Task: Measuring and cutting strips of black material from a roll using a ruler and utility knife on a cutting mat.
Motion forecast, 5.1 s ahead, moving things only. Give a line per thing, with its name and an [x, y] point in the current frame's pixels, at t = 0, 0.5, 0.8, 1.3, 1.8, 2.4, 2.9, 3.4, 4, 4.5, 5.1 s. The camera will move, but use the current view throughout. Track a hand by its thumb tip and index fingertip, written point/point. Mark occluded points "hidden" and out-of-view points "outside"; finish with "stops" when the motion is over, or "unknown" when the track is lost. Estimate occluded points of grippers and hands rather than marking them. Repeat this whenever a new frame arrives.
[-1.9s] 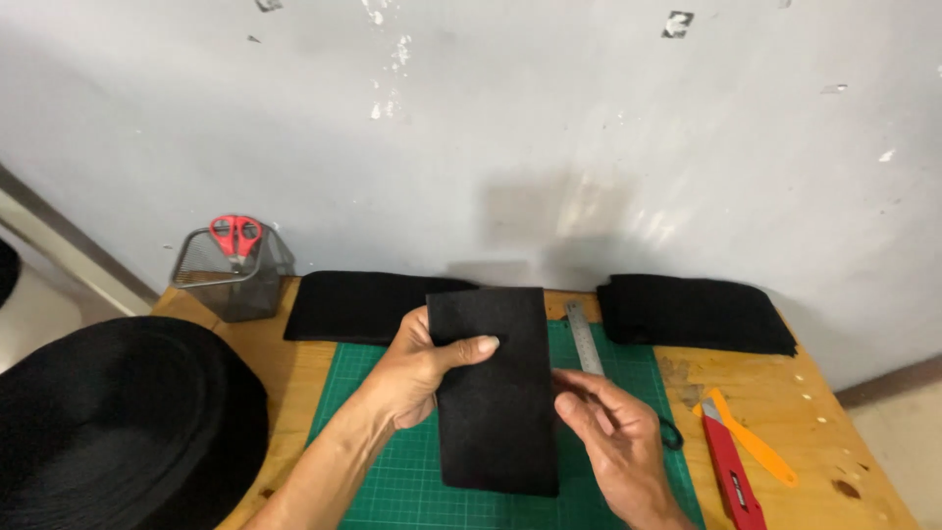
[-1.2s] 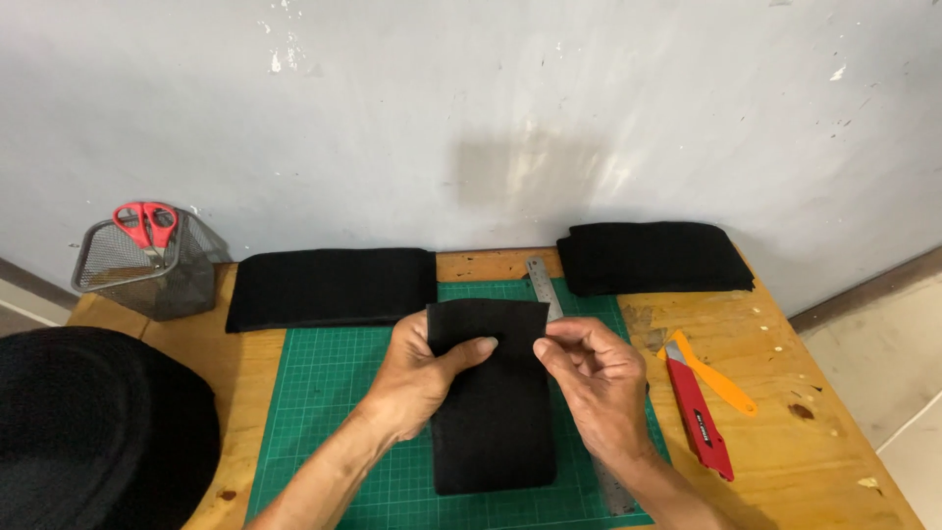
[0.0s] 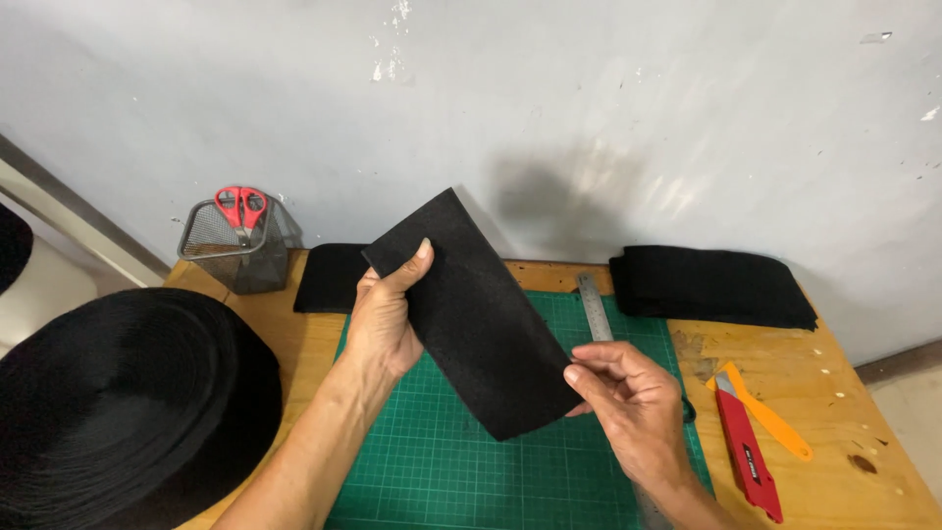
black material strip: [471, 317] [477, 309] [480, 313] [479, 315] [479, 307] [471, 302] [508, 328] [533, 329] [541, 408] [519, 409] [513, 336]
left hand: [430, 245]/[423, 236] [384, 225]/[415, 209] [378, 222]/[420, 207] [384, 229]/[422, 217] [384, 225]/[424, 215] [372, 222]/[404, 211] [445, 278]/[425, 288] [453, 272]/[389, 286] [517, 376]/[522, 367] [515, 353]/[521, 332] [482, 296]/[474, 278]
right hand: [569, 375]/[571, 357] [577, 368]/[579, 351] [576, 367]/[578, 348] [571, 368]/[571, 347] [569, 367]/[572, 344] [566, 378]/[566, 344] [624, 337]/[633, 316] [655, 322]/[673, 300] [577, 317]/[588, 267] [547, 307]/[559, 271] [558, 301]/[573, 275]

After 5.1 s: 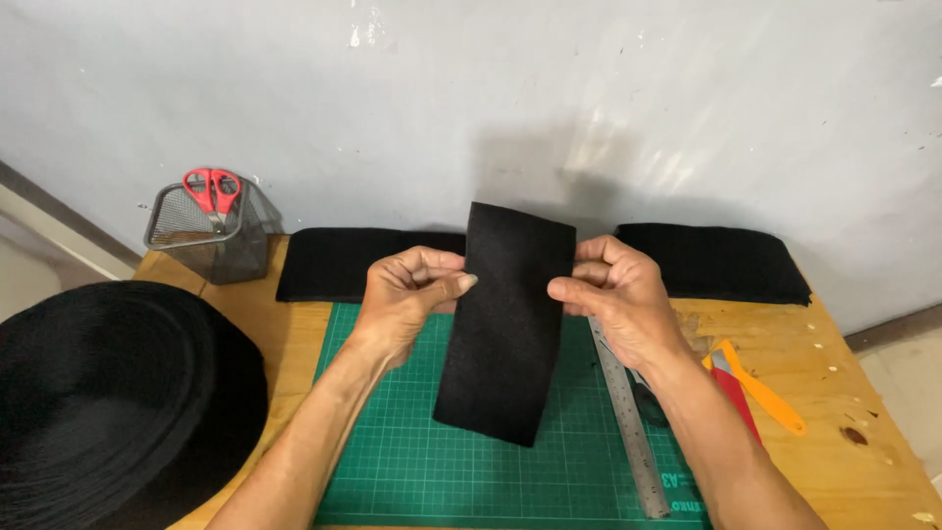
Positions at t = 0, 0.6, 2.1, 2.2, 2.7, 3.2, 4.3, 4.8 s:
black material strip: [503, 324] [512, 319] [530, 353] [529, 355] [539, 343] [563, 335] [545, 375] [549, 361]
left hand: [471, 283]/[462, 264] [468, 282]/[457, 262] [503, 343]/[508, 291] [507, 345]/[510, 299] [511, 330]/[509, 306] [518, 334]/[524, 303] [522, 379]/[529, 354] [561, 405]/[554, 405]
right hand: [550, 286]/[565, 259] [552, 274]/[575, 259] [591, 277]/[602, 256] [592, 278]/[605, 258] [616, 270]/[626, 253] [660, 280]/[669, 265] [587, 491]/[587, 475] [614, 479]/[638, 489]

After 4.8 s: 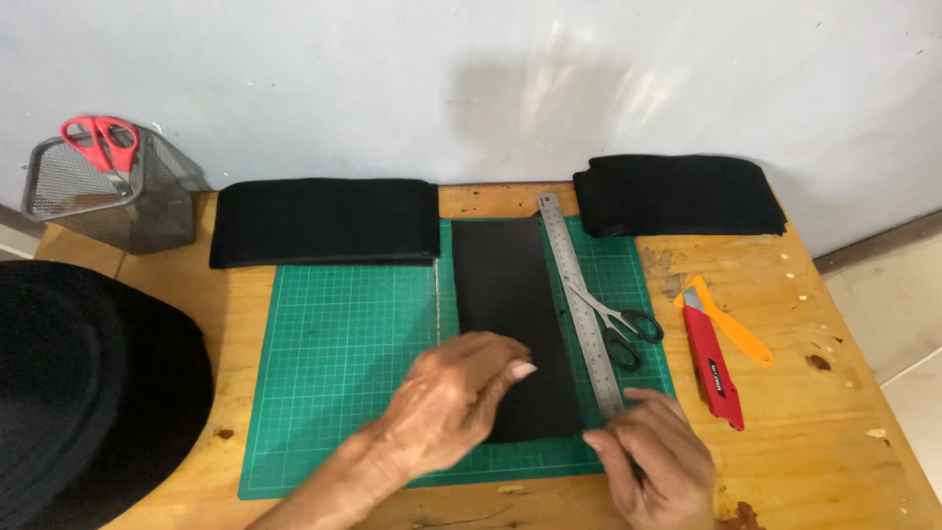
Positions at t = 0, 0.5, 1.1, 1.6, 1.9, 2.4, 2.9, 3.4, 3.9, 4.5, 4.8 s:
steel ruler: [578, 302] [578, 302] [578, 302] [585, 317] [606, 307] [485, 330] [453, 286] [449, 401] [484, 420] [417, 363] [414, 376]
black-handled scissors: [608, 317] [608, 317] [626, 309] [666, 309] stops
red utility knife: [711, 359] [711, 359] [711, 359] [711, 359] [711, 359] [711, 359] [711, 359] [711, 359] [711, 359] [721, 359] [748, 331]
left hand: [524, 366]/[519, 363] [502, 331]/[623, 327] [515, 400]/[511, 339] [513, 398]/[511, 344] [514, 398]/[510, 344] [490, 305]/[492, 300] [424, 264]/[425, 250] [405, 350]/[459, 326] [486, 411]/[501, 399] [470, 376]/[473, 361] [469, 386]/[473, 370]
right hand: [582, 434]/[606, 442] [576, 488]/[573, 367] [639, 317]/[632, 306] [579, 348]/[604, 327] [616, 335]/[616, 334] [551, 354]/[553, 357] [628, 307]/[626, 286] [619, 325]/[615, 308] [594, 342]/[588, 332] [690, 329]/[714, 322] [742, 317]/[759, 299]

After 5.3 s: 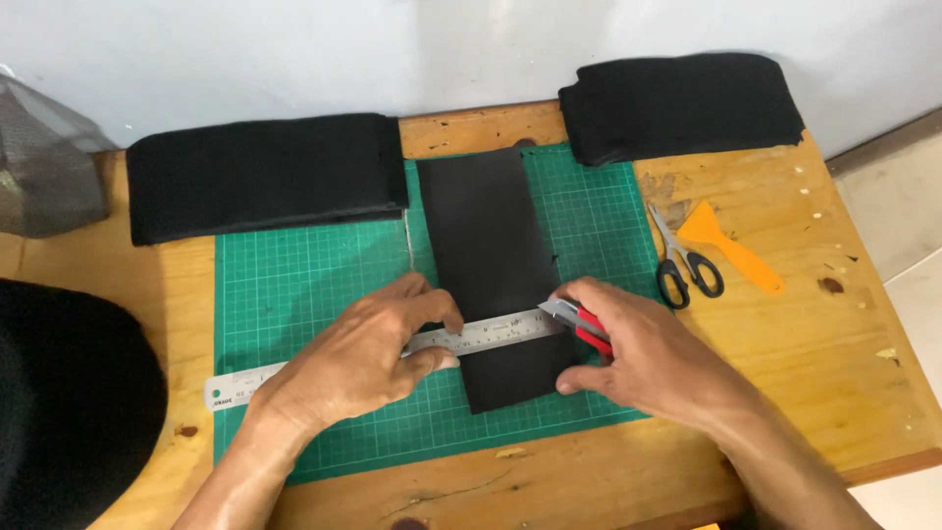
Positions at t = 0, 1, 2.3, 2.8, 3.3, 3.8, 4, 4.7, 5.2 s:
steel ruler: [395, 355] [398, 381] [395, 392] [392, 395] stops
red utility knife: [586, 325] [562, 317] [561, 321] [559, 321] [557, 320] [550, 320] [550, 321] [566, 308] [564, 308]
left hand: [446, 356]/[453, 343] [423, 378]/[431, 378] [431, 395]/[457, 364] [422, 397]/[455, 373] [423, 396]/[454, 373] [423, 398]/[452, 376] [422, 399]/[451, 380] [427, 400]/[457, 376] [427, 402]/[456, 373]
right hand: [556, 389]/[554, 305] [558, 361]/[548, 302] [563, 357]/[541, 286] [562, 350]/[541, 287] [561, 354]/[540, 287] [560, 358]/[540, 289] [561, 358]/[540, 289] [558, 345]/[544, 290] [557, 346]/[544, 287]

